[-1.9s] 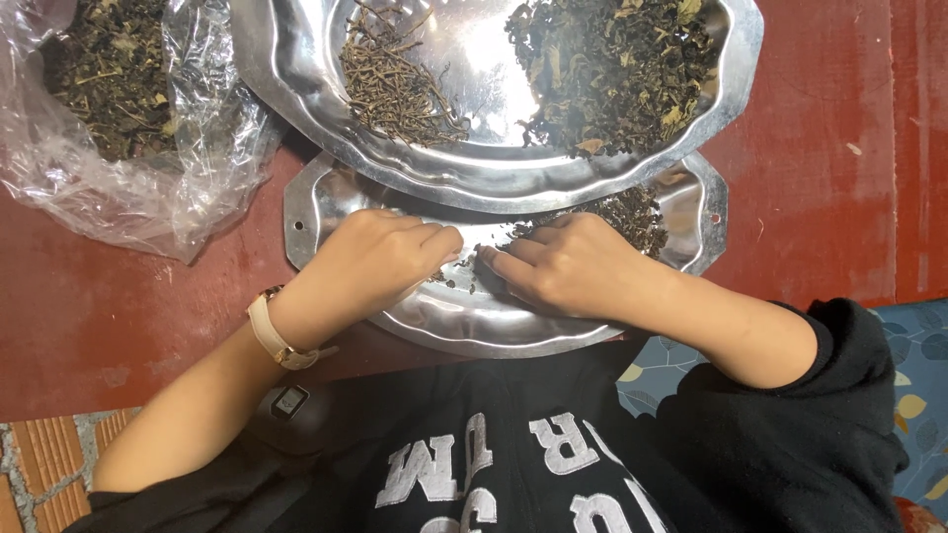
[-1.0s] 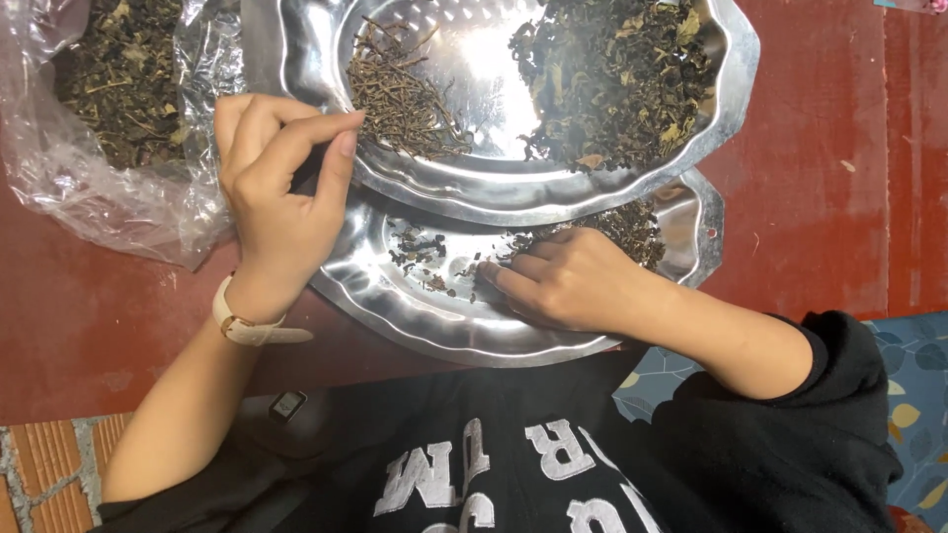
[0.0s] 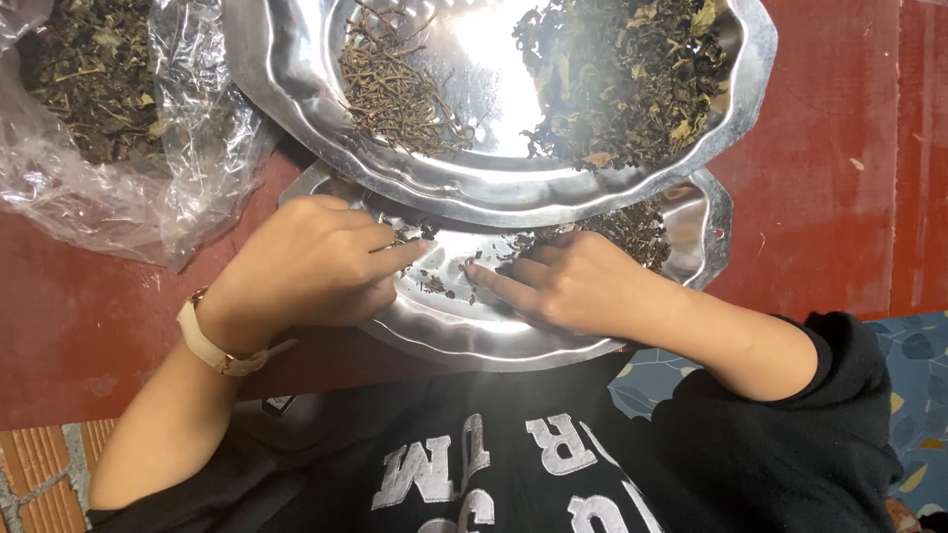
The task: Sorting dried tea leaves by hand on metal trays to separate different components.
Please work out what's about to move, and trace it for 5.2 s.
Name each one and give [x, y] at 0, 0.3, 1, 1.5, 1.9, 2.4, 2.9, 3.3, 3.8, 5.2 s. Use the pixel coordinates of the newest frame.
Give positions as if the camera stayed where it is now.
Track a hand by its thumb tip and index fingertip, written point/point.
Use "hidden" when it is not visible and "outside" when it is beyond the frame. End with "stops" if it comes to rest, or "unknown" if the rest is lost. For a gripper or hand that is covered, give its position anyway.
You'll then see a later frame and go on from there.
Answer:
left hand: [378, 265]/[420, 239] [393, 290]/[390, 287] [386, 299]/[383, 301] [406, 299]/[393, 294] [389, 268]/[387, 267] [411, 282]/[418, 269] [422, 280]/[413, 270] [417, 271]/[408, 261] [392, 257]/[384, 250] [436, 278]/[426, 280]
right hand: [520, 290]/[476, 261] [516, 288]/[484, 265] [513, 296]/[485, 275] [513, 293]/[485, 275] [512, 294]/[482, 276] [514, 294]/[486, 277] [512, 293]/[486, 276] [514, 295]/[485, 277] [511, 290]/[484, 266] [508, 297]/[487, 278]

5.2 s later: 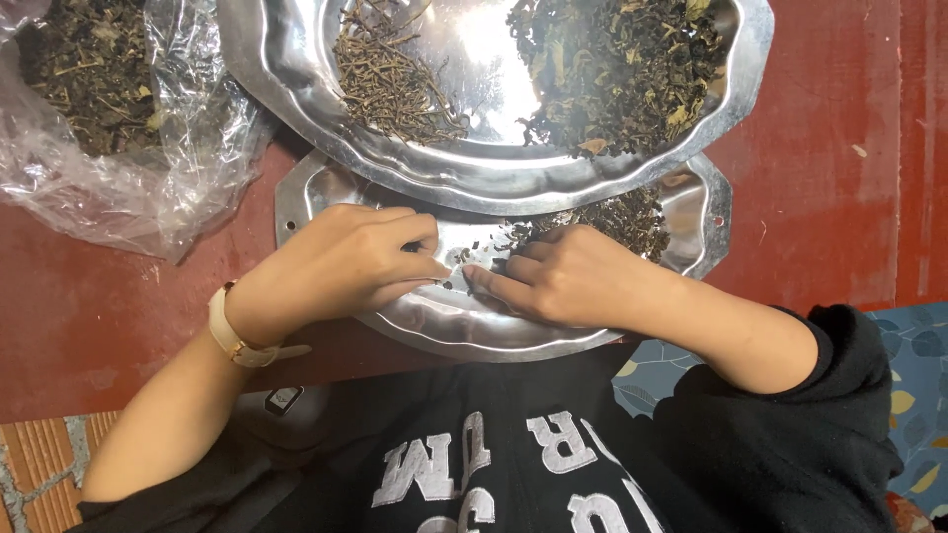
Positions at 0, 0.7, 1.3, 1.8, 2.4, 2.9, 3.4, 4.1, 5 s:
left hand: [432, 274]/[422, 276] [410, 255]/[403, 259] [380, 245]/[388, 246] [404, 243]/[401, 243] [395, 245]/[393, 222] [399, 237]/[402, 222] [410, 236]/[403, 223] [341, 127]/[351, 122] [347, 250]/[384, 232]

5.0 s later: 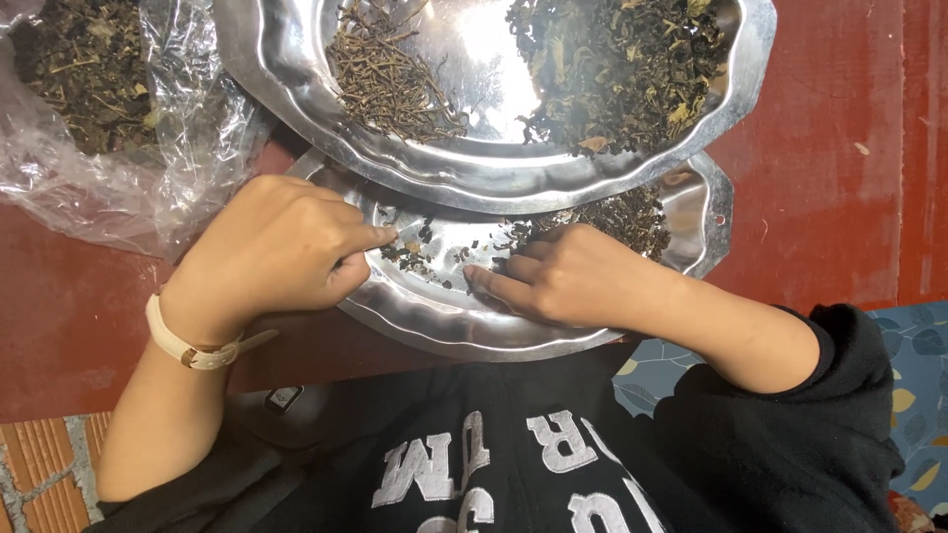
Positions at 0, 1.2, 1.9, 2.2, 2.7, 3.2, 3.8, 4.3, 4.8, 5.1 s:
small cluster of tea leaf fragments: [407, 250] [407, 250] [407, 250] [427, 267] [431, 273] hidden hidden [405, 231] stops
left hand: [347, 249]/[383, 231] [362, 220]/[375, 207] [379, 242]/[386, 235] [408, 249]/[436, 230] [409, 252]/[438, 231] [446, 268]/[474, 258] [443, 263]/[437, 270] [455, 308]/[478, 296] [478, 318]/[487, 291] [479, 320]/[474, 293]
right hand: [511, 288]/[479, 263] [510, 289]/[478, 263] [509, 288]/[479, 264] [511, 289]/[480, 264] [504, 295]/[484, 276] [510, 278]/[506, 263] [502, 278]/[505, 279] [516, 260]/[513, 259] stops

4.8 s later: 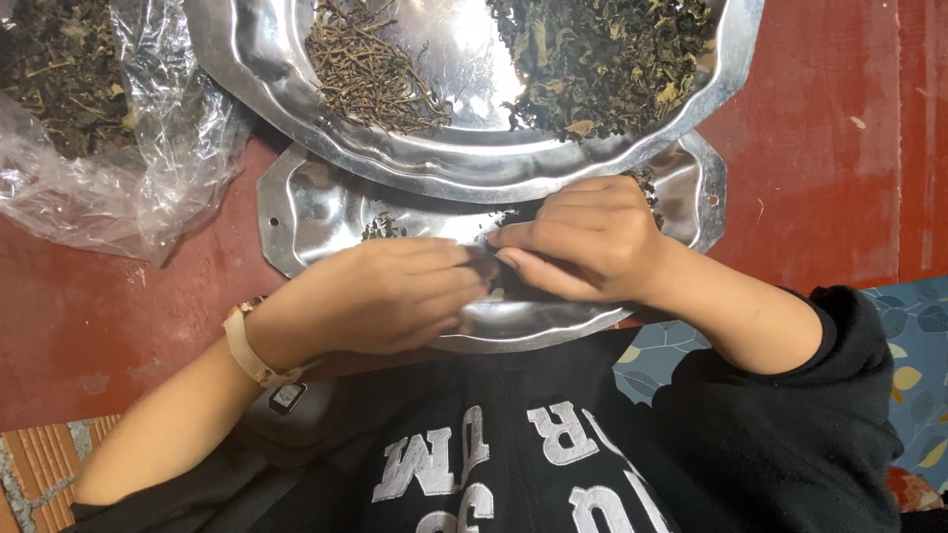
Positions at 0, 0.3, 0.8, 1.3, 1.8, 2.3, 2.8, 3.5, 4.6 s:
small curled dark tea piece: hidden hidden hidden hidden hidden [495, 236] [474, 255] [465, 242] [466, 248]
left hand: [468, 311]/[477, 283] [469, 314]/[464, 285] [476, 321]/[469, 294] [432, 296]/[375, 287] [440, 278]/[403, 280] [463, 285]/[454, 259] [446, 272]/[407, 258] [450, 250]/[444, 249] [447, 234]/[445, 245]
right hand: [502, 246]/[498, 243] [500, 248]/[495, 245] [498, 247]/[495, 245] [498, 250]/[495, 250] [509, 278]/[508, 260] [527, 271]/[535, 252] [523, 280]/[502, 262] [521, 281]/[493, 267] [525, 268]/[494, 252]

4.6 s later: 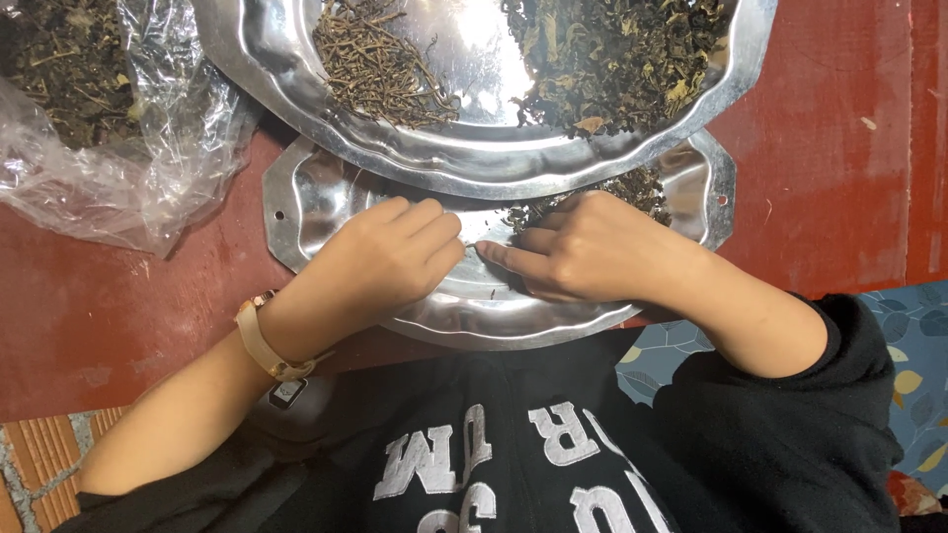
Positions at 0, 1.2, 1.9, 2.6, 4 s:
left hand: [451, 232]/[449, 243] [454, 309]/[437, 279] [462, 296]/[424, 273] [451, 299]/[400, 278] [467, 291]/[468, 240]
right hand: [528, 267]/[497, 251] [544, 244]/[530, 227] [541, 266]/[511, 248] [542, 262]/[536, 245] [527, 267]/[492, 247]

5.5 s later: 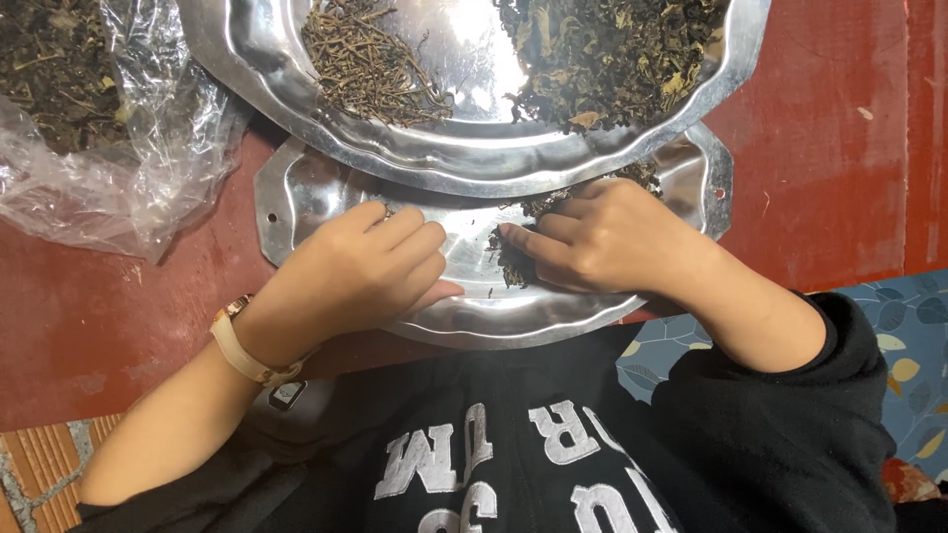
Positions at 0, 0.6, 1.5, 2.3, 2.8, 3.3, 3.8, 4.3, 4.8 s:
left hand: [458, 274]/[413, 262] [456, 274]/[450, 227] [464, 293]/[475, 240] [471, 288]/[478, 221] [445, 256]/[462, 225] [459, 271]/[477, 224] [434, 244]/[436, 244] [368, 150]/[362, 157] [453, 253]/[435, 252]
right hand: [540, 247]/[512, 220] [537, 253]/[511, 229] [543, 238]/[523, 220] [543, 233]/[523, 217] [541, 239]/[516, 219] [537, 244]/[515, 227] [543, 249]/[529, 232] [538, 243]/[500, 217] [526, 268]/[493, 242]

